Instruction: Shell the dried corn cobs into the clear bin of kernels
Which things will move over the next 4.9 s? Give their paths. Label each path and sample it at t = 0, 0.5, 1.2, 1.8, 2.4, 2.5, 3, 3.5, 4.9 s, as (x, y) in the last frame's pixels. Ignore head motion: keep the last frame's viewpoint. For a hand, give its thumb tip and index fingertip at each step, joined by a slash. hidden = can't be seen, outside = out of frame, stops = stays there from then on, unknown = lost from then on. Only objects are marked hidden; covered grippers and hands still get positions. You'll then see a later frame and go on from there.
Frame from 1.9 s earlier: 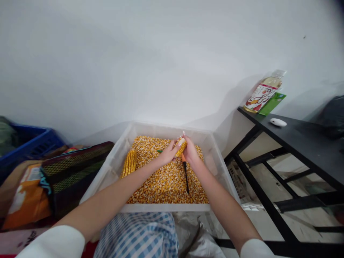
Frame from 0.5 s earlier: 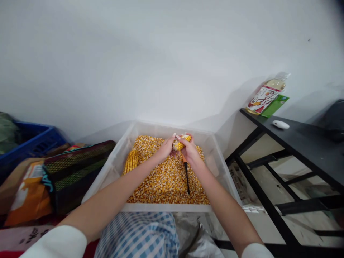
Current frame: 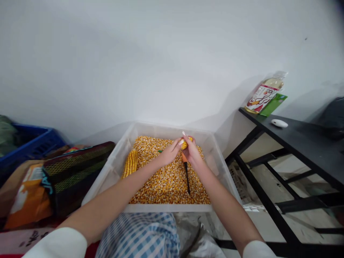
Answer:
left hand: (183, 144)/(186, 139) (173, 137)/(179, 140) (176, 139)/(181, 138) (181, 143)/(182, 136) (182, 143)/(182, 141) (184, 144)/(181, 139) (179, 143)/(181, 142) (186, 149)/(179, 140) (185, 153)/(178, 142)
right hand: (184, 136)/(189, 136) (176, 142)/(184, 135) (185, 136)/(187, 135) (186, 134)/(185, 133) (186, 135)/(184, 136) (185, 135)/(184, 135) (184, 135)/(183, 136) (185, 134)/(181, 136) (187, 133)/(180, 138)

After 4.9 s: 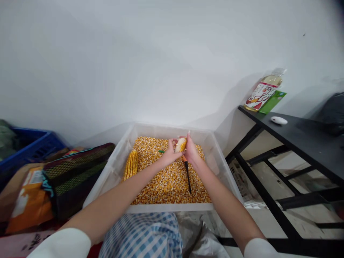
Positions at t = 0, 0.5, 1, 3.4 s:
left hand: (185, 152)/(178, 142) (183, 146)/(177, 141) (177, 141)/(175, 140) (175, 139)/(176, 139)
right hand: (186, 133)/(180, 138) (185, 133)/(179, 137) (179, 138)/(178, 137) (178, 140)/(181, 136)

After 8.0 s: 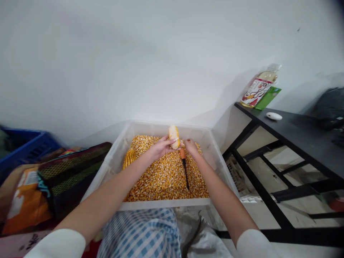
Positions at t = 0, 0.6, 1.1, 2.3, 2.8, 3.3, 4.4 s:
partly shelled corn cob: (174, 137) (161, 154) hidden (163, 156) stops
orange-handled screwdriver: (184, 164) (182, 155) (173, 147) (166, 147) (165, 148) (164, 148) (168, 148)
left hand: (177, 141)/(177, 135) (167, 144)/(164, 145) unknown
right hand: (184, 139)/(184, 141) (183, 139)/(183, 140) (182, 129)/(184, 130) (172, 131)/(174, 132) stops

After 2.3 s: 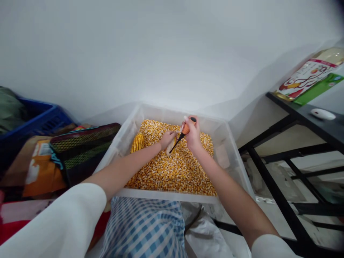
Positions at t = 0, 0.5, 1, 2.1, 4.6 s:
partly shelled corn cob: (171, 144) (171, 145) (170, 146) (170, 145) (172, 128)
orange-handled screwdriver: (182, 135) (180, 137) (178, 138) (183, 138) (197, 166)
right hand: (187, 118)/(189, 120) (186, 118)/(188, 120) (185, 118)/(187, 120) (186, 119)/(187, 121) (169, 139)/(167, 131)

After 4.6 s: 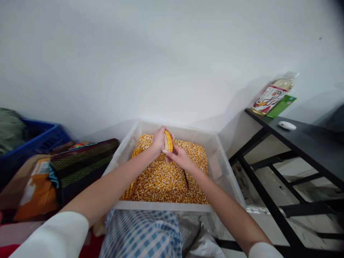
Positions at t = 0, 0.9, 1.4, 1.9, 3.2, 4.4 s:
partly shelled corn cob: (168, 142) (168, 143) (169, 143) (176, 138) (183, 146) (184, 142)
right hand: (165, 152)/(164, 145) (169, 147)/(165, 148) (170, 143)/(165, 143) (182, 136)/(172, 138) (191, 134)/(187, 137) (183, 136)/(185, 134)

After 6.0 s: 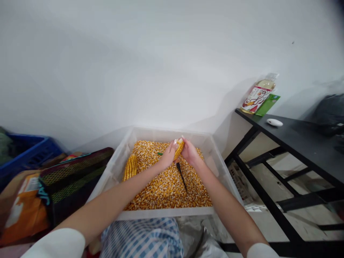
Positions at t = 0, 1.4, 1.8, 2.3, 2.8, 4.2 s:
right hand: (182, 137)/(179, 141) (181, 139)/(179, 139) (179, 140)/(184, 139) (180, 139)/(180, 141) (180, 142)/(181, 142) (177, 143)/(181, 139)

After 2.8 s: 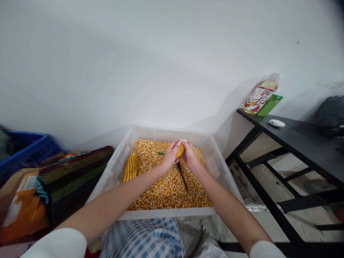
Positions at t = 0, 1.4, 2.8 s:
right hand: (181, 141)/(182, 141) (178, 142)/(183, 139) (187, 138)/(189, 139)

